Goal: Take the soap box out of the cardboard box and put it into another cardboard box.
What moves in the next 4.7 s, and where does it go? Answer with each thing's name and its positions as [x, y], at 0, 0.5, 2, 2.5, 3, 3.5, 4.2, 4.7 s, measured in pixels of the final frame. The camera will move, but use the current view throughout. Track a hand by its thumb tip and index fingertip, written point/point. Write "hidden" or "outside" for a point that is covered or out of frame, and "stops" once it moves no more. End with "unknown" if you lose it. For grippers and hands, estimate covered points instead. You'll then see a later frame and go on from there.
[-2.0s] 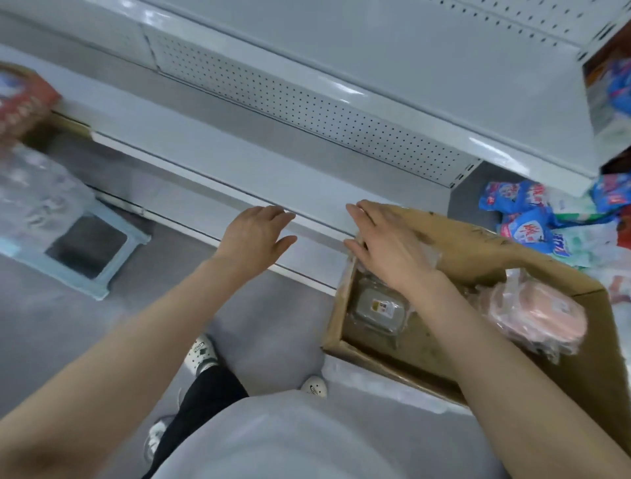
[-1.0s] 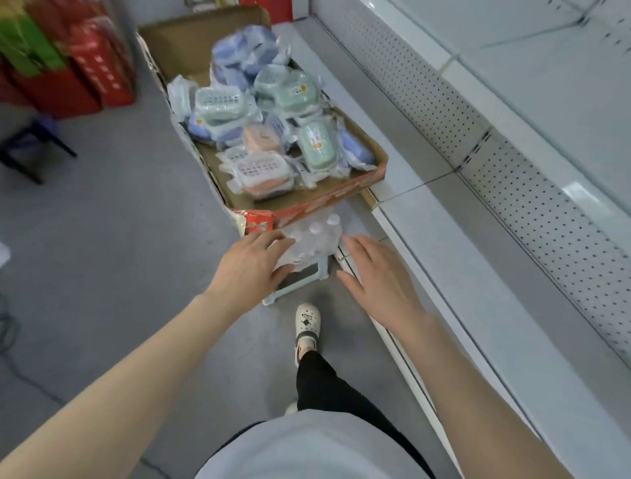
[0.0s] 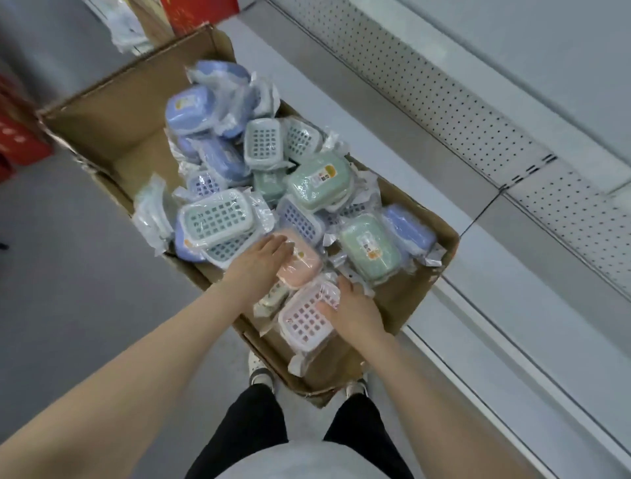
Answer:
pink soap box in plastic wrap: [298, 261] [299, 266] [455, 391] outside outside outside outside outside
pink soap box in plastic wrap: [310, 314] [364, 286] [562, 477] outside outside outside outside hidden
left hand: [272, 272]/[291, 238] [288, 289]/[297, 245] [412, 400]/[440, 337] outside outside outside outside outside
right hand: [320, 301]/[342, 275] [382, 270]/[390, 248] outside/[599, 474] outside outside outside outside outside

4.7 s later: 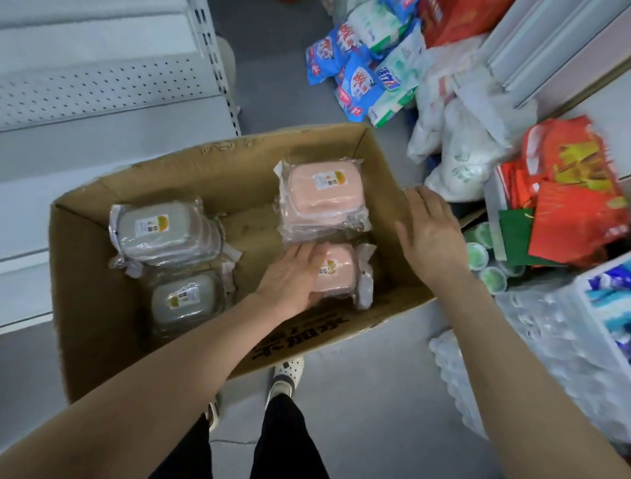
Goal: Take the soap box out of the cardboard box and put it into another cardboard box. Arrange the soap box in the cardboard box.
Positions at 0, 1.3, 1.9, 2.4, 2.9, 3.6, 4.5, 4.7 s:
pink soap box in plastic wrap: [330, 270] [257, 346] hidden hidden hidden hidden hidden hidden
left hand: [321, 292]/[326, 239] outside outside outside outside unknown
right hand: [401, 225]/[413, 194] [25, 315]/outside outside outside outside outside outside outside

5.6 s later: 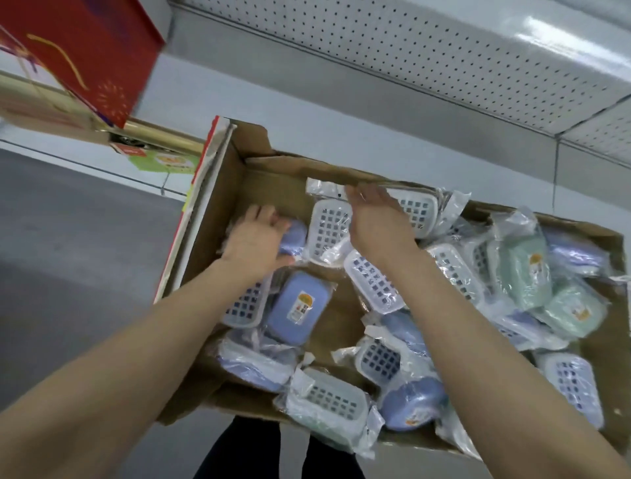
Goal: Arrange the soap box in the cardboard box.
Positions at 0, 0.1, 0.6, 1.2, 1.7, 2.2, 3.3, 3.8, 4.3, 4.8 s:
blue soap box in plastic wrap: [279, 237] [275, 245] [278, 224] [257, 224] stops
beige soap box in plastic wrap: [330, 232] [327, 231] [340, 241] [338, 246] [338, 214] [311, 228] [468, 307] [521, 291] [527, 321] [508, 314]
green soap box in plastic wrap: [525, 270] [525, 270] [525, 270] [525, 270] [525, 270] [525, 270] [588, 302] [515, 371] [534, 386] [534, 386]
green soap box with white grid base: [454, 274] [454, 274] [454, 274] [454, 274] [435, 294] [422, 309] hidden hidden hidden hidden
green soap box with white grid base: [410, 211] [410, 211] [410, 211] [398, 210] [380, 238] [359, 241] [525, 259] stops
left hand: [294, 258]/[286, 224] [288, 265]/[281, 229] [287, 255]/[283, 200] [299, 251]/[323, 201] [338, 245]/[320, 190] [305, 259]/[296, 203] [467, 347]/[459, 280] [523, 326]/[525, 262] [511, 353]/[550, 295] [290, 326]/[279, 278]
right hand: [359, 220]/[351, 184] [323, 214]/[330, 176] [371, 264]/[359, 228] [378, 227]/[403, 194] [413, 266]/[400, 246] [363, 260]/[378, 228] [592, 354]/outside [513, 410]/[549, 377] [614, 360]/[618, 336] [384, 312]/[383, 271]

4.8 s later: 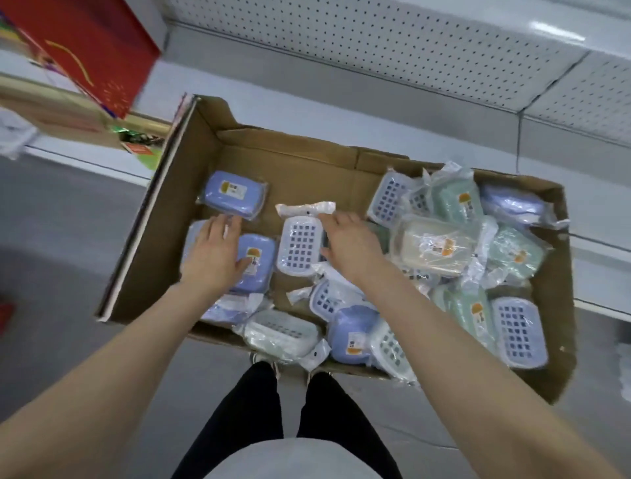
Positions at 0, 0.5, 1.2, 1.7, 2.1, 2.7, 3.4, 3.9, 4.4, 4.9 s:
blue soap box in plastic wrap: [252, 263] [252, 263] [252, 263] [252, 263] [252, 250] [312, 220] [303, 200] [300, 204] [314, 161] [322, 161]
blue soap box in plastic wrap: [234, 194] [238, 196] [241, 181] [245, 163] [236, 163] [236, 163] [236, 163] [236, 163] hidden hidden
blue soap box in plastic wrap: [300, 245] [301, 252] [296, 207] [300, 175] [308, 172] [308, 172] [308, 172] [308, 172] hidden hidden
blue soap box in plastic wrap: [199, 245] [199, 245] [199, 245] [199, 245] [194, 247] [259, 233] [246, 171] [252, 154] [263, 154] [258, 154]
left hand: [245, 263]/[234, 221] [229, 213]/[236, 172] [239, 200]/[247, 161] [249, 189]/[252, 150] [233, 254]/[224, 222] [240, 229]/[247, 195] [232, 199]/[242, 148] [246, 178]/[258, 134] [245, 173]/[269, 139] [257, 218]/[261, 186]
right hand: [323, 247]/[323, 212] [298, 235]/[304, 221] [298, 208]/[317, 200] [312, 196]/[310, 158] [237, 265]/[277, 230] [330, 221]/[331, 198] [318, 196]/[315, 173] [318, 229]/[309, 185] [320, 188]/[320, 139] [310, 220]/[318, 180]

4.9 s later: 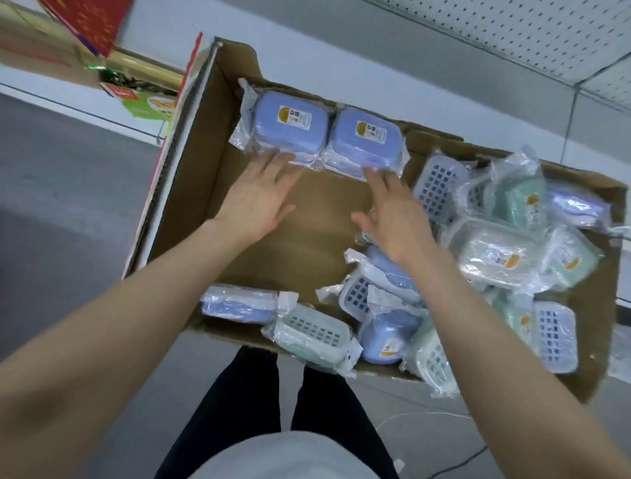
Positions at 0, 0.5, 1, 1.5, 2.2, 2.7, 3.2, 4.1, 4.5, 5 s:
blue soap box in plastic wrap: [240, 304] [246, 312] [254, 214] [252, 191] [267, 185] [267, 186] [267, 186] [267, 186] [267, 186] hidden
blue soap box in plastic wrap: [391, 272] [374, 246] [313, 224] [344, 209] [342, 207] [343, 207] [343, 207] [343, 207] [343, 207] hidden
blue soap box in plastic wrap: [388, 337] [388, 337] [388, 337] [388, 337] [388, 337] [390, 343] [381, 281] [313, 253] [262, 250] [276, 187]
blue soap box in plastic wrap: [359, 296] [359, 296] [359, 296] [359, 296] [359, 296] [359, 296] [359, 296] [358, 296] [336, 264] [357, 206]
green soap box with white grid base: [435, 361] [435, 361] hidden hidden hidden [432, 343] [430, 329] [375, 281] stops
left hand: [290, 207]/[297, 167] [253, 336]/[262, 289] [246, 207]/[261, 181] [262, 226]/[264, 179] [273, 224]/[290, 189] [395, 331]/[399, 293] [367, 270]/[339, 237] [318, 288]/[300, 229] [267, 279]/[250, 219] [273, 213]/[290, 156]
right hand: [355, 214]/[367, 166] [373, 259]/[385, 239] [316, 261]/[323, 223] [348, 234]/[357, 191] [358, 247]/[359, 204] [451, 335]/[452, 308] [477, 328]/[468, 301] [384, 307]/[373, 284] [329, 290]/[327, 242] [365, 233]/[401, 187]

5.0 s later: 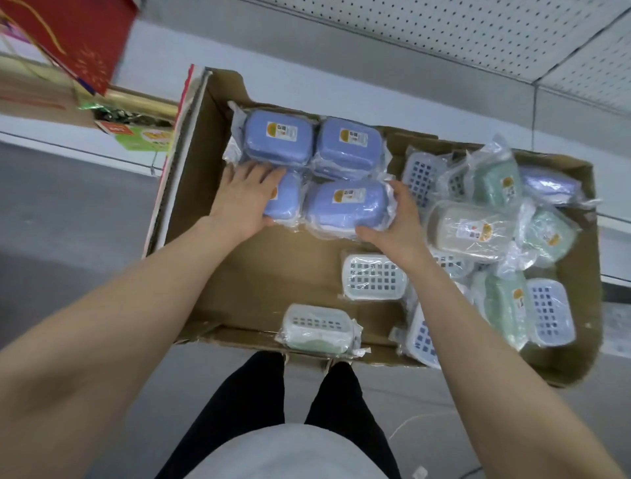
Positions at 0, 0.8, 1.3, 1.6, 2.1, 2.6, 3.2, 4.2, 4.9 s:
blue soap box in plastic wrap: [348, 204] [338, 196] stops
blue soap box in plastic wrap: [549, 185] [549, 185] [549, 185] [549, 185] [549, 185] [538, 180] [616, 217] outside outside
blue soap box in plastic wrap: [549, 312] [549, 312] [549, 312] [549, 312] [549, 312] [549, 312] [549, 312] [557, 310] [565, 314]
green soap box in plastic wrap: [548, 234] [548, 234] [548, 234] [548, 234] [548, 234] [548, 234] [577, 258] [588, 230] [588, 230]
left hand: [271, 219]/[281, 165] [271, 213]/[287, 167] [272, 215]/[289, 168] [290, 210]/[296, 167] [479, 230]/[473, 196] [533, 198]/[512, 170] [556, 259]/[566, 236] [545, 304]/[596, 293] [553, 294]/[591, 290]
right hand: [358, 228]/[386, 183] [333, 220]/[333, 175] [353, 214]/[325, 172] [359, 219]/[355, 175] [572, 256]/[585, 223] [542, 193]/[556, 167] [602, 240]/[625, 227] outside outside

